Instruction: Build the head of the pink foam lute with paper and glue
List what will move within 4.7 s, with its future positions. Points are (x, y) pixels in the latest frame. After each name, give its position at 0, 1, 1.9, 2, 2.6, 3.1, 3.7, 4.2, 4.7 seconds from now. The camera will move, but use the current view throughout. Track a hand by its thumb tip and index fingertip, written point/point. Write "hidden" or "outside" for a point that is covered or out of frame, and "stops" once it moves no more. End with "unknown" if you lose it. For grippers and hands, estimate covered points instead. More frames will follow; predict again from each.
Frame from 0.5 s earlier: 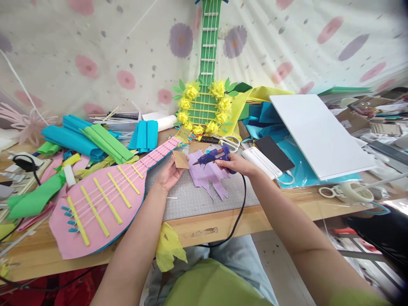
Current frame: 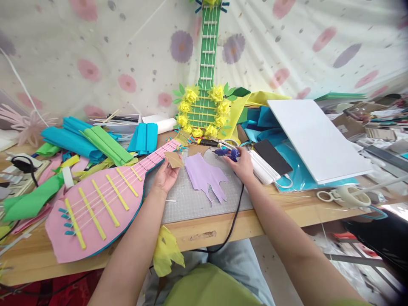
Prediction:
lilac crepe paper piece: (205, 175) (209, 180) (202, 182) (202, 183) (202, 183) (202, 181) (200, 179) (200, 181) (196, 172)
left hand: (154, 158)/(159, 152) (161, 159)/(170, 156) (168, 161)/(180, 165) (172, 164)/(180, 165) (175, 173)/(180, 168) (176, 173)/(180, 170) (176, 172)/(180, 169) (176, 169)/(177, 165) (172, 165)/(169, 160)
right hand: (212, 155)/(221, 151) (187, 175)/(185, 171) (179, 179)/(183, 173) (179, 179)/(183, 172) (178, 175)/(185, 171) (181, 162)/(189, 163) (181, 161)/(187, 162) (179, 164)/(180, 160) (177, 158)/(178, 147)

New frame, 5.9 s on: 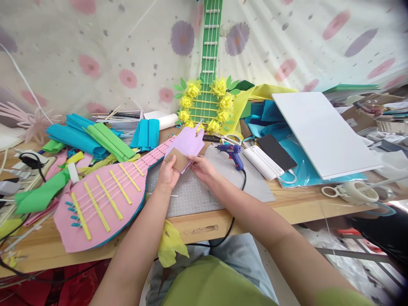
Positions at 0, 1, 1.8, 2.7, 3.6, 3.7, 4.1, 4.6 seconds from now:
small brown cardboard piece: (178, 160) (177, 162) (178, 159) (182, 155) (177, 160) (175, 160) (176, 162) (170, 159)
lilac crepe paper piece: (187, 144) (189, 146) (192, 145) (196, 140) (188, 142) (185, 142) (184, 144) (175, 141)
left hand: (163, 153)/(164, 149) (159, 156)/(161, 151) (162, 153)/(165, 148) (172, 160)/(171, 159) (163, 154)/(161, 153) (162, 154)/(161, 152) (164, 154)/(162, 154) (154, 154)/(153, 151)
right hand: (174, 157)/(176, 153) (173, 162)/(177, 154) (173, 161)/(177, 153) (179, 154)/(189, 148) (185, 161)/(191, 158) (187, 159)/(191, 158) (191, 159)/(193, 159) (189, 159)/(189, 159)

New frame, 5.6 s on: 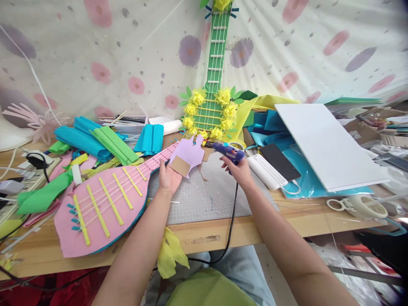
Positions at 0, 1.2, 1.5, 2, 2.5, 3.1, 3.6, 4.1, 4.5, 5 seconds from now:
blue hot glue gun: (229, 152) (193, 158) (196, 156) (197, 154) (200, 157) (206, 162) (207, 165) (204, 169) (201, 167) (193, 163)
left hand: (147, 158)/(166, 153) (147, 158)/(167, 153) (149, 158)/(167, 154) (154, 158)/(166, 153) (154, 158)/(164, 153) (155, 159)/(162, 154) (156, 160)/(162, 154) stops
right hand: (209, 156)/(209, 160) (177, 164)/(181, 167) (178, 161)/(184, 166) (179, 159)/(183, 164) (182, 162)/(187, 167) (189, 166)/(191, 162) (190, 170)/(191, 168) (188, 174)/(189, 171) (183, 173)/(186, 173) (177, 169)/(178, 164)

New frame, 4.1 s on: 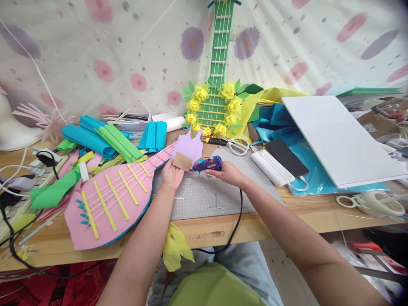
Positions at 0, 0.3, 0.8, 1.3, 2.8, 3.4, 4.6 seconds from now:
blue hot glue gun: (208, 165) (205, 163) (197, 159) (202, 158) hidden (239, 154) (237, 156)
lilac crepe paper piece: (189, 148) (189, 148) (191, 146) (190, 146) (190, 148) (191, 147) (199, 146)
right hand: (192, 171)/(192, 167) (187, 170)/(190, 170) (180, 166)/(181, 160) (185, 163)/(188, 160) unknown

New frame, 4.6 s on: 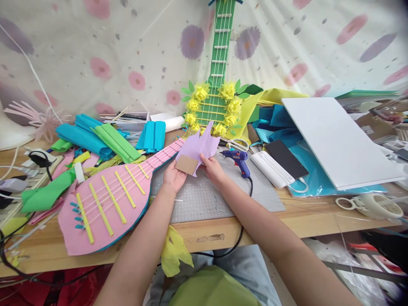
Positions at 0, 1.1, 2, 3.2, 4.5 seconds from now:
small brown cardboard piece: (186, 165) (189, 164) (196, 172) (199, 168) hidden
left hand: (164, 159)/(170, 153) (165, 159)/(172, 154) (175, 165)/(177, 164) (176, 166)/(173, 163) (183, 163)/(180, 162)
right hand: (186, 153)/(183, 155) (187, 163)/(187, 163) (191, 168)/(193, 168) (196, 165)/(195, 159) (189, 164)/(190, 160)

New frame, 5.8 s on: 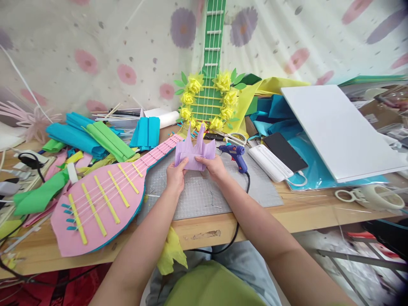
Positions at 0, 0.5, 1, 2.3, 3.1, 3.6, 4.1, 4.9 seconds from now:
lilac crepe paper piece: (194, 152) (194, 153) (196, 155) (190, 149) (189, 144) (182, 149) (178, 148) (169, 146)
left hand: (176, 158)/(172, 156) (171, 154)/(168, 154) (175, 155)/(172, 155) (175, 159)/(170, 158) (174, 162)/(171, 163) (173, 160)/(169, 156) (169, 159)/(164, 155) (161, 156)/(157, 152)
right hand: (182, 158)/(186, 154) (186, 155)/(189, 151) (185, 157)/(190, 151) (182, 160)/(186, 154) (188, 155)/(193, 156) (183, 159)/(187, 160) (183, 157)/(185, 156) (222, 144)/(223, 140)

